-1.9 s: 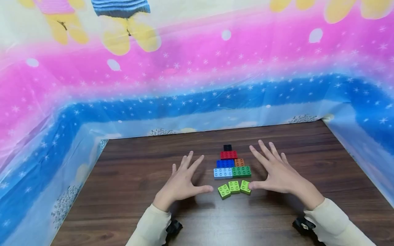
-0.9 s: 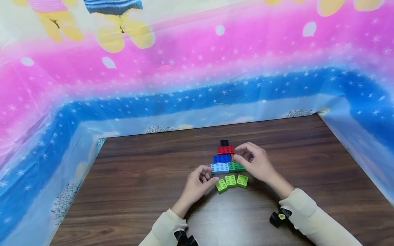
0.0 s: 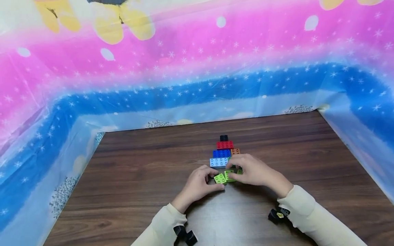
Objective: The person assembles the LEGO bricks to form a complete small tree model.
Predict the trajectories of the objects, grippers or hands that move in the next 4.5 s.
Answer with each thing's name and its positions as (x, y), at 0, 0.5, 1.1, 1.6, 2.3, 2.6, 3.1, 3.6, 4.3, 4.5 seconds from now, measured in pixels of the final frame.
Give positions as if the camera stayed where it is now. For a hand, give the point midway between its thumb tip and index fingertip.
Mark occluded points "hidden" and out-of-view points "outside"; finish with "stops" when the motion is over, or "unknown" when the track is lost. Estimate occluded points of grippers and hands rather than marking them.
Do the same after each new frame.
lime green square brick: (220, 179) (219, 178) (219, 174) (221, 171) (218, 169) stops
lime green square brick: (230, 176) (230, 175) (228, 161) (225, 163) (223, 165) stops
left hand: (217, 177) (217, 176) (217, 171) (220, 168) (220, 168) (220, 168) (220, 168) (220, 169) stops
right hand: (221, 172) (222, 176) (222, 161) (221, 160) (220, 163) stops

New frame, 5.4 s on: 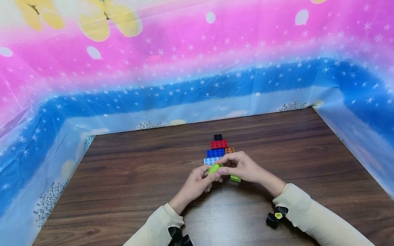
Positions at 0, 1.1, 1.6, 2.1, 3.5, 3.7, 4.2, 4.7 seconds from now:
right hand: (213, 166) (214, 165) (214, 165) (214, 165) (231, 175) (233, 178) (229, 173) (229, 172)

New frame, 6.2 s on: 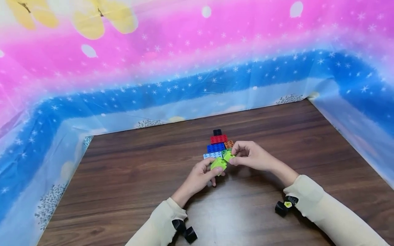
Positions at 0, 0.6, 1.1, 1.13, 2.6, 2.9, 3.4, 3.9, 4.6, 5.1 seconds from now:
lime green square brick: (228, 156) (226, 159) (225, 159) (225, 160) (223, 163) stops
right hand: (226, 158) (224, 161) (222, 159) (221, 159) (217, 162) stops

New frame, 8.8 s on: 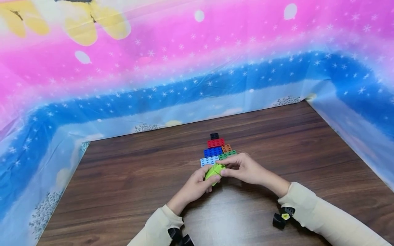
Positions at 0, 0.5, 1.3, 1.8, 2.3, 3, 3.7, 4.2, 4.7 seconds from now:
right hand: (214, 165) (213, 164) (212, 165) (213, 166) (213, 166) (213, 167) (209, 159) (211, 165) (210, 160)

